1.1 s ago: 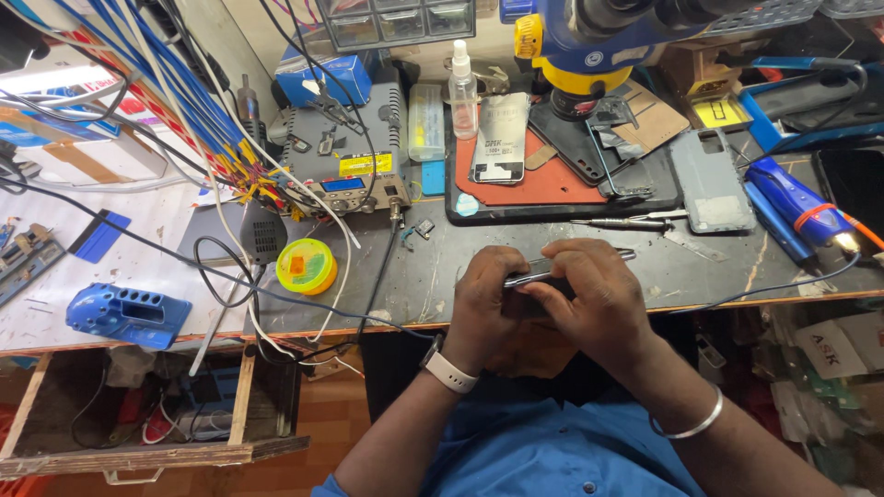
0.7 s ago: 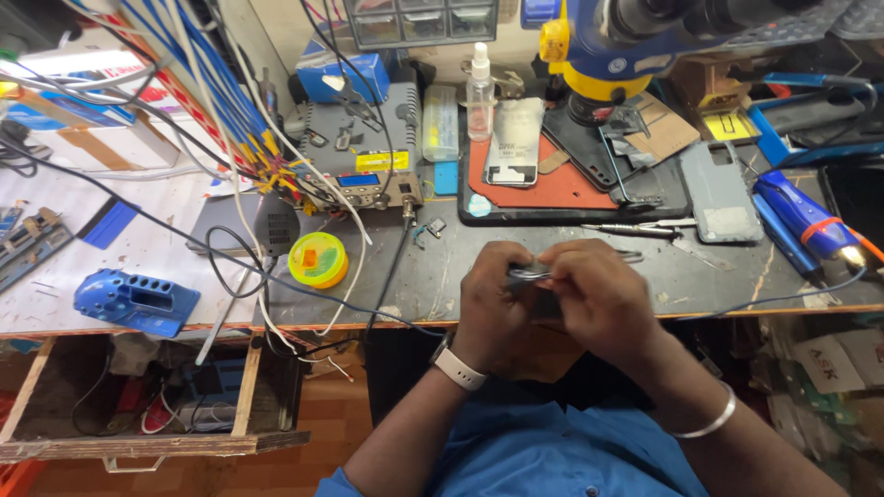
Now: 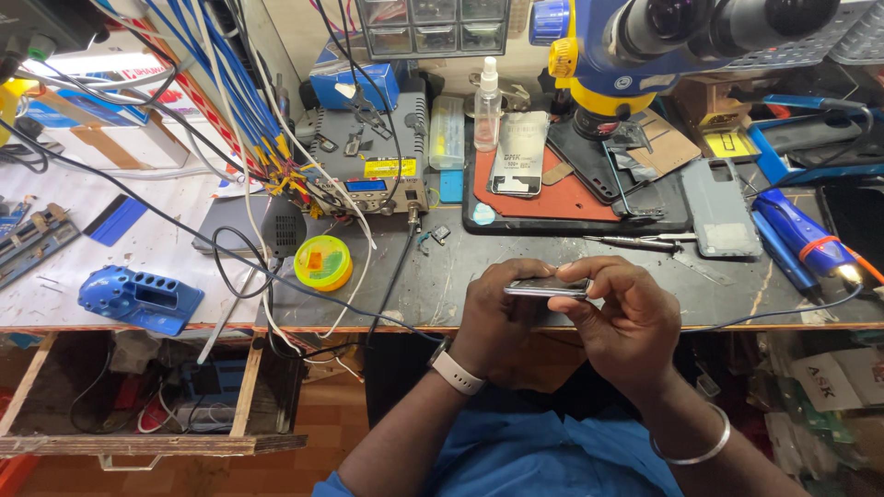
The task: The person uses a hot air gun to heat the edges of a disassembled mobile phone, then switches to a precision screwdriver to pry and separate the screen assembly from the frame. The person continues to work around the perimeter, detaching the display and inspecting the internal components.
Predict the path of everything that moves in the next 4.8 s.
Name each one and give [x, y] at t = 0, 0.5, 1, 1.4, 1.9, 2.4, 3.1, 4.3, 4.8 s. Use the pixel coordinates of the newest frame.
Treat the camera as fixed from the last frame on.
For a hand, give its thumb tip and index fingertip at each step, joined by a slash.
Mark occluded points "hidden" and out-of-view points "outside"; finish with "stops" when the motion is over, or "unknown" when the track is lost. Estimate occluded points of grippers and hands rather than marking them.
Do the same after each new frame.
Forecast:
disassembled mobile phone: [546, 290] [558, 291] [595, 284] [598, 292] [577, 279] [575, 278] [570, 277] [572, 276] [555, 276]
left hand: [545, 287]/[546, 270] [536, 293]/[544, 273] [549, 286]/[553, 274] [552, 288]/[559, 276] [545, 280]/[535, 272] [545, 282]/[534, 273] [540, 279]/[529, 272] [542, 279]/[530, 267] [536, 265]/[516, 251]
right hand: [558, 304]/[592, 292] [579, 300]/[612, 297] [629, 304]/[664, 289] [631, 308]/[660, 305] [622, 278]/[640, 274] [613, 282]/[632, 274] [615, 280]/[629, 277] [602, 286]/[628, 281] [598, 280]/[614, 267]

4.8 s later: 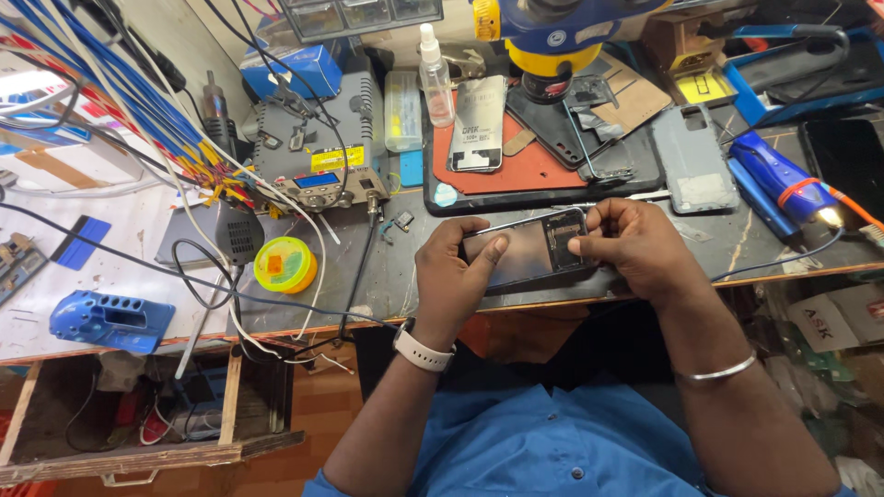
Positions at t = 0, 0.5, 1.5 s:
precision screwdriver: [604, 207] [604, 207] [629, 245]
right hand: [573, 248]/[589, 232] [639, 231]/[647, 217] [643, 245]/[647, 233]

